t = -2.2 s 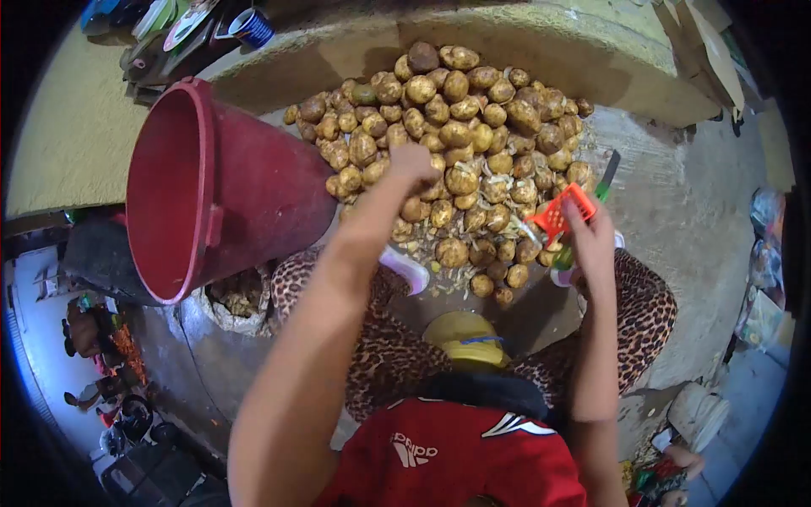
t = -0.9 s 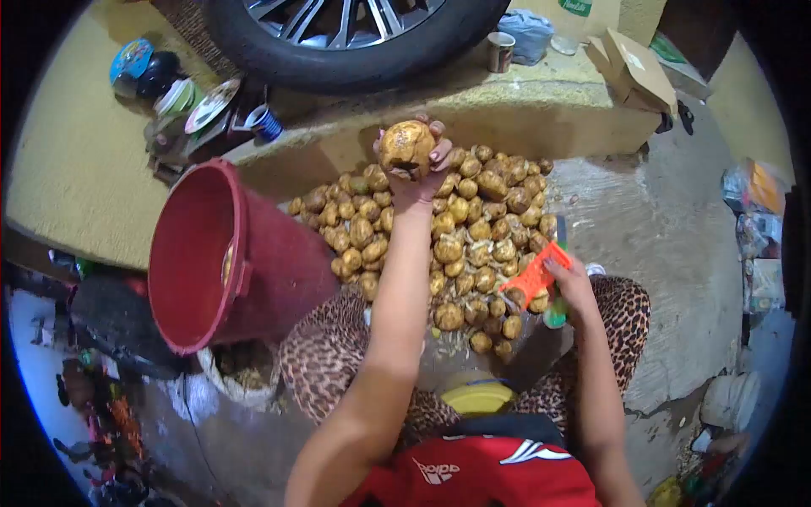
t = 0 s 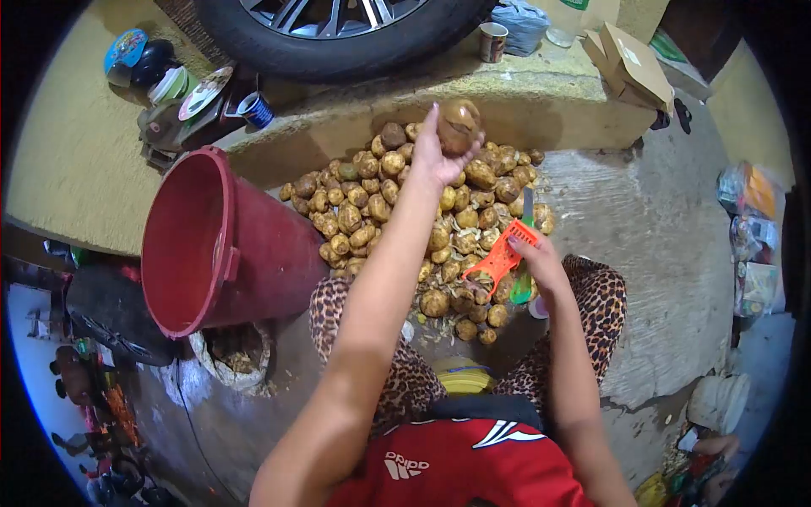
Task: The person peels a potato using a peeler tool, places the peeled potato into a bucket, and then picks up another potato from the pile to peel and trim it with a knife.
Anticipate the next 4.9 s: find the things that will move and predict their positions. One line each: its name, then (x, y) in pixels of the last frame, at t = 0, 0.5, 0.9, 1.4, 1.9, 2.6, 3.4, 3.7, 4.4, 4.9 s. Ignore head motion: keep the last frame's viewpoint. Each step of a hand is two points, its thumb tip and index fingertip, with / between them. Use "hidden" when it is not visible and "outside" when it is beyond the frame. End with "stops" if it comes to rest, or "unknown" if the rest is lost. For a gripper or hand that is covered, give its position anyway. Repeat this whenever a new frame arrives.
large potato: (457, 127) (439, 187) (430, 194) (435, 201) (440, 205) stops
green-handled knife: (525, 243) (470, 225) (459, 221) (458, 219) (469, 214) (467, 219) (460, 224) (461, 221) (465, 217) (467, 216)
orange plastic peeler: (501, 257) (467, 258) (457, 249) (451, 250) (460, 241) (458, 257) (452, 253) (450, 249) (452, 240) (453, 241)
left hand: (434, 104)/(464, 112) (414, 165)/(438, 171) (403, 173)/(427, 174) (409, 178)/(422, 180) (423, 181)/(438, 187) (417, 183)/(429, 186) (413, 181)/(417, 184) (418, 178)/(423, 181) stops
right hand: (512, 236)/(506, 237) (474, 261)/(475, 252) (469, 251)/(467, 244) (460, 254)/(458, 247) (468, 246)/(463, 238) (462, 254)/(459, 245) (459, 256)/(458, 249) (464, 252)/(458, 242) (468, 242)/(461, 232) (464, 244)/(459, 234)

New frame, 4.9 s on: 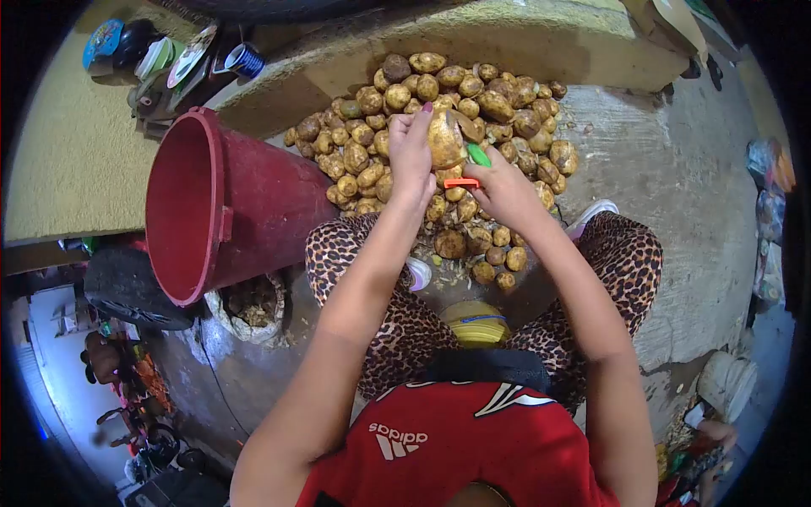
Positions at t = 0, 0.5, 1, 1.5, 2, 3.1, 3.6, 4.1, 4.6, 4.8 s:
green-handled knife: (478, 155) (482, 152) (488, 161) (475, 184) (475, 178) (488, 164) (483, 170) (478, 175) (480, 173) (480, 168)
orange plastic peeler: (463, 184) (468, 194) (480, 203) (466, 215) (466, 207) (482, 216) (579, 160) (513, 188) (501, 190) hidden
left hand: (422, 108)/(424, 114) (425, 110)/(440, 114) (425, 115)/(450, 120) (424, 117)/(453, 127) (428, 115)/(452, 123) (444, 125)/(457, 118) (453, 161)/(446, 127) (455, 176)/(439, 127) (461, 169)/(442, 129) (464, 168)/(444, 130)
right hand: (475, 188)/(469, 176) (474, 191)/(469, 181) (485, 202)/(479, 189) (483, 215)/(482, 209) (483, 206)/(475, 199) (486, 212)/(482, 196) (573, 150)/(567, 128) (484, 194)/(510, 178) (482, 188)/(484, 176) (483, 177)/(491, 175)

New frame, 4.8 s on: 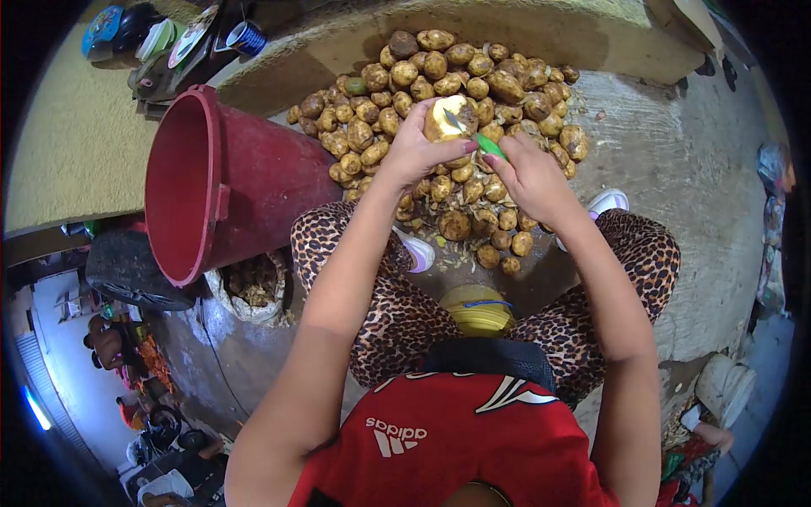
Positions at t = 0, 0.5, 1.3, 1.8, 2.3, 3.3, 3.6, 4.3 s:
large potato: (451, 122) (454, 122) (456, 118) (440, 130) (445, 163) (446, 206) (444, 197) (438, 195)
green-handled knife: (489, 147) (491, 141) (493, 129) (495, 145) (486, 180) (484, 212) (494, 206) (476, 223)
orange plastic peeler: hidden hidden hidden (552, 233) hidden hidden (550, 291) hidden
left hand: (472, 146)/(450, 104) (475, 144)/(457, 109) (479, 139)/(443, 107) (464, 162)/(427, 106) (463, 201)/(439, 135) (457, 239)/(448, 183) (450, 228)/(445, 173) (443, 232)/(440, 170)
right hand: (493, 157)/(502, 155) (494, 151)/(502, 150) (497, 138)/(510, 145) (499, 158)/(509, 170) (491, 194)/(507, 189) (488, 228)/(501, 224) (497, 225)/(509, 224) (482, 238)/(496, 231)

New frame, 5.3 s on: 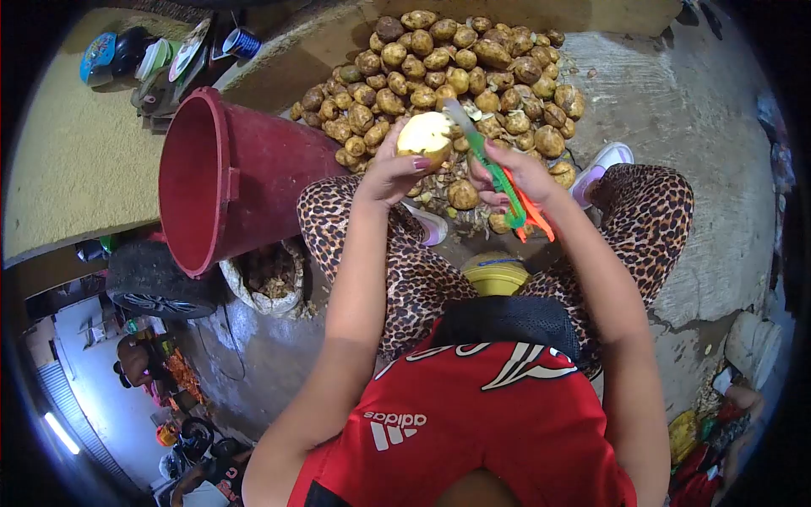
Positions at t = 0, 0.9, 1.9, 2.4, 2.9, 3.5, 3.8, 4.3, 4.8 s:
green-handled knife: (488, 162) (468, 164) (486, 168) (481, 177) (467, 162) (486, 143) (461, 159) (465, 153) (458, 156)
orange plastic peeler: (528, 210) (549, 229) (534, 216) (531, 222) (536, 228) (544, 231) (485, 179) (490, 173) (534, 232)
left hand: (426, 163)/(427, 118) (437, 174)/(430, 120) (422, 162)/(427, 119) (428, 170)/(433, 119) (433, 161)/(430, 119) (389, 124)/(430, 106) (389, 110)/(428, 104) (395, 111)/(423, 101) (391, 113)/(419, 104)
right hand: (485, 144)/(490, 178) (476, 178)/(491, 180) (488, 152)/(496, 190) (481, 166)/(490, 199) (469, 173)/(487, 184) (488, 158)/(501, 166) (466, 173)/(487, 172) (471, 167)/(486, 168) (462, 169)/(479, 179)

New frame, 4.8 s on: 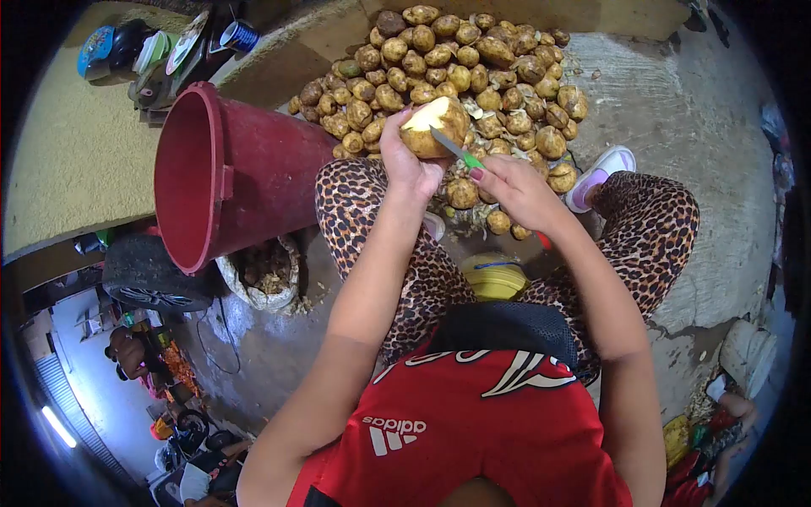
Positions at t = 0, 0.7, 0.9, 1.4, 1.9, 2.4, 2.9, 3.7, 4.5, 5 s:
green-handled knife: (470, 160) (467, 146) (464, 143) (456, 144) (463, 143) (490, 163) (491, 163) (480, 172) (482, 176) (481, 183)
orange plastic peeler: (542, 240) (525, 232) (523, 231) (519, 236) (533, 221) (540, 225) (543, 223) (524, 232) stops
left hand: (402, 112)/(430, 104) (402, 113)/(421, 100) (403, 113)/(419, 103) (399, 112)/(415, 103) (402, 109)/(423, 102) (404, 104)/(428, 99) (410, 107)/(437, 104) (417, 113)/(448, 111) stops
right hand: (475, 174)/(489, 183) (469, 161)/(476, 173) (467, 159)/(474, 172) (459, 160)/(466, 175) (467, 156)/(481, 162) (482, 176)/(489, 189) (489, 181)/(496, 187) (474, 188)/(475, 194) (474, 190)/(478, 198) (475, 198)/(478, 202)

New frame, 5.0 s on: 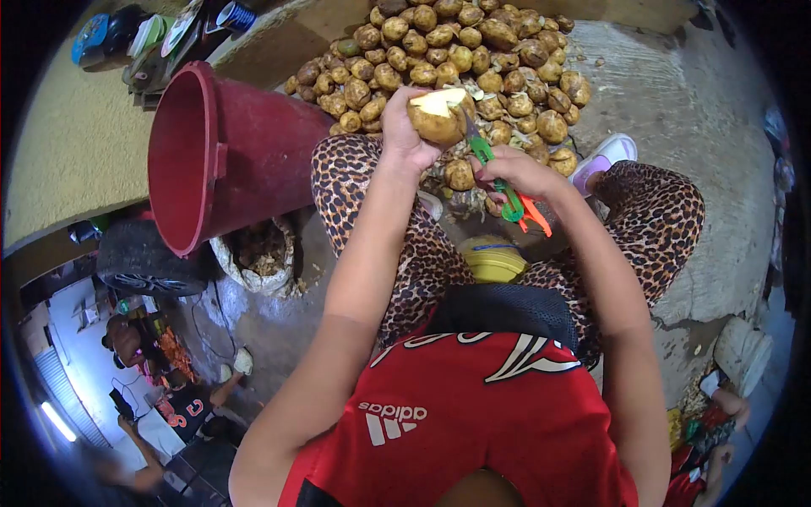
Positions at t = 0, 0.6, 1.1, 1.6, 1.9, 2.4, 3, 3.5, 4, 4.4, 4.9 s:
large potato: (440, 115) (440, 112) (436, 108) (431, 97) (433, 95) (444, 94) (443, 89) (446, 97) (436, 93) (441, 94) (474, 158)
green-handled knife: (487, 158) (487, 158) (490, 149) (480, 129) (481, 129) (484, 127) (482, 121) (488, 126) (484, 132) (561, 94) (550, 78)
orange plastic peeler: (531, 213) (528, 209) (539, 206) (498, 146) (498, 147) (513, 173) (530, 203) (544, 190) (539, 198) (552, 136) (545, 136)
left hand: (418, 88)/(448, 87) (419, 87)/(450, 87) (412, 85)/(443, 83) (401, 86)/(434, 76) (404, 82)/(433, 73) (414, 76)/(439, 71) (411, 76)/(429, 67) (421, 78)/(446, 76) (407, 75)/(433, 72) (415, 70)/(441, 73) (477, 133)/(516, 135)
right hand: (479, 173)/(482, 178) (476, 170)/(478, 171) (480, 162)/(489, 167) (490, 146)/(497, 138) (490, 144)/(498, 137) (490, 141)/(495, 139) (483, 135)/(489, 134) (489, 143)/(499, 141) (484, 148)/(495, 144) (573, 71)/(556, 73) (549, 66)/(533, 69)

